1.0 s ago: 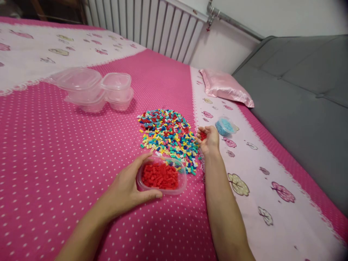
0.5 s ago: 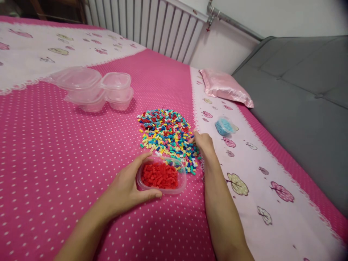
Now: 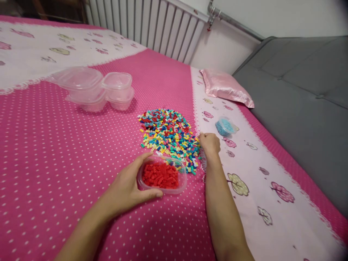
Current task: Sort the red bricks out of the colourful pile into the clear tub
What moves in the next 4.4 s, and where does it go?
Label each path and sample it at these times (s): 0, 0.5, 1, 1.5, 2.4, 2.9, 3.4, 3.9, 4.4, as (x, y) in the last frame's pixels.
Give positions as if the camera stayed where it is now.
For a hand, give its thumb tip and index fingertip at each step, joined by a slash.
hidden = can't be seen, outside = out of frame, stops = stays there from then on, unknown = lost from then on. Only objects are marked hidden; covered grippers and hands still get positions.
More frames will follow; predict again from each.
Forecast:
handful of small red bricks: hidden hidden hidden hidden (189, 128) (196, 134) hidden hidden hidden
right hand: (202, 133)/(200, 138) (184, 132)/(181, 139) (190, 133)/(189, 133) (181, 140)/(179, 136) (188, 129)/(194, 131) (193, 127)/(190, 128) (188, 139)/(186, 141) (183, 139)/(182, 138) (181, 144)/(180, 139)

